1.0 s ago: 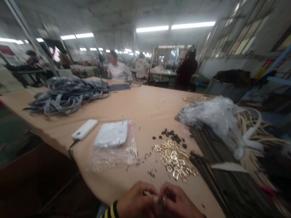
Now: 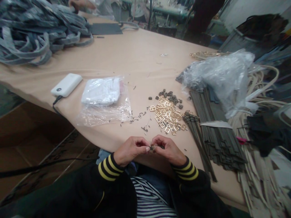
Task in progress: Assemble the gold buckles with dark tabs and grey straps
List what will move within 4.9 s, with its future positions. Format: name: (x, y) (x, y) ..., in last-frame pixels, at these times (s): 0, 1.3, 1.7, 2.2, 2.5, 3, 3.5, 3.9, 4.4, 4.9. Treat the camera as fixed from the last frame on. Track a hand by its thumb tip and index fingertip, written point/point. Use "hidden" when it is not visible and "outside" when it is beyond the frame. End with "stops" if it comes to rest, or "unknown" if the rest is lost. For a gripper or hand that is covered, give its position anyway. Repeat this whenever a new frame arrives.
gold buckle: (153, 149) (153, 145) (156, 145) (155, 145) (155, 145) (153, 146) (153, 146) (156, 145) (153, 144) (150, 141)
grey strap: (151, 147) (150, 141) (152, 141) (152, 142) (153, 143) (153, 147) (154, 149) (153, 143) (152, 142) (156, 143)
left hand: (153, 149)/(150, 150) (151, 142)/(147, 141) (153, 142)/(149, 140) (152, 142)/(147, 140) (153, 143)/(149, 141) (153, 146)/(152, 146) (153, 148)/(153, 148) (149, 141)/(149, 138) (155, 139)/(152, 144) (153, 139)/(151, 143)

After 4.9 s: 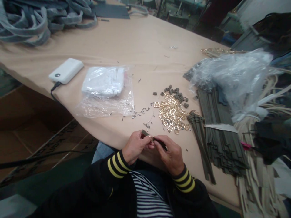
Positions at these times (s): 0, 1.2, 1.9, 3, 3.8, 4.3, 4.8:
gold buckle: (152, 139) (154, 138) (156, 140) (159, 141) stops
grey strap: (158, 141) (161, 143) (161, 142) (154, 138) (152, 138) stops
left hand: (156, 137)/(153, 140) (157, 137)/(157, 143) (158, 137)/(157, 141) (159, 140)/(155, 139) (161, 143)/(155, 140) (158, 138)/(154, 138) (155, 139)/(153, 140)
right hand: (156, 143)/(152, 140) (157, 142)/(155, 141) (160, 143)/(160, 143) (162, 141)/(160, 146) (158, 143)/(157, 142) stops

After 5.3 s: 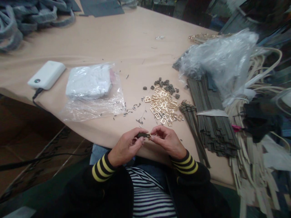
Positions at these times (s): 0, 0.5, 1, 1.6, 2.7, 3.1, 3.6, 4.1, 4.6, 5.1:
gold buckle: (149, 136) (149, 144) (147, 144) (147, 143) (150, 138) (147, 138) (145, 132) (142, 128) (139, 126) (142, 126)
grey strap: (143, 135) (146, 141) (145, 143) (146, 143) (151, 140) (153, 138) (151, 133) (150, 127) (157, 122) (153, 123)
small dark tab: (145, 88) (145, 88) (145, 88) (145, 88) (145, 88) (145, 88) (145, 88) (145, 88) (143, 87) (155, 115)
left hand: (143, 139)/(149, 134) (146, 141)/(145, 144) (146, 142)/(145, 144) (147, 143)/(144, 143) (151, 138)/(148, 135) (148, 138)/(142, 134) (148, 133)/(144, 134) (149, 126)/(144, 129) (146, 123)/(142, 128) (148, 124)/(143, 129)
right hand: (149, 137)/(151, 135) (148, 144)/(150, 141) (147, 145)/(148, 141) (148, 143)/(149, 141) (150, 139)/(152, 140) (158, 139)/(158, 141) (152, 134)/(151, 135) (148, 120)/(150, 120) (145, 88)/(143, 87) (156, 117)/(153, 114)

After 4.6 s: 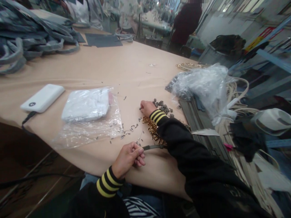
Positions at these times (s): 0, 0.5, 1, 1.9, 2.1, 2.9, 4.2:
gold buckle: (139, 151) (142, 151) (143, 155) (145, 157) (145, 157) (146, 158) (134, 155)
grey strap: (157, 147) (152, 147) (162, 147) (163, 149) (162, 147) (164, 143) (151, 150)
small dark tab: (140, 108) (154, 139) (150, 151) (148, 158) (147, 157) hidden (162, 146)
left hand: (146, 148)/(141, 153) (147, 149)/(143, 154) (148, 154)/(143, 156) (146, 158)/(144, 153) (147, 157)/(145, 152) (150, 161)/(147, 159) (141, 154)/(139, 156)
right hand: (142, 109)/(141, 108) (156, 141)/(152, 138) (152, 154)/(150, 149) (149, 158)/(147, 158) (148, 156)/(148, 156) (150, 158)/(150, 159) (163, 149)/(163, 148)

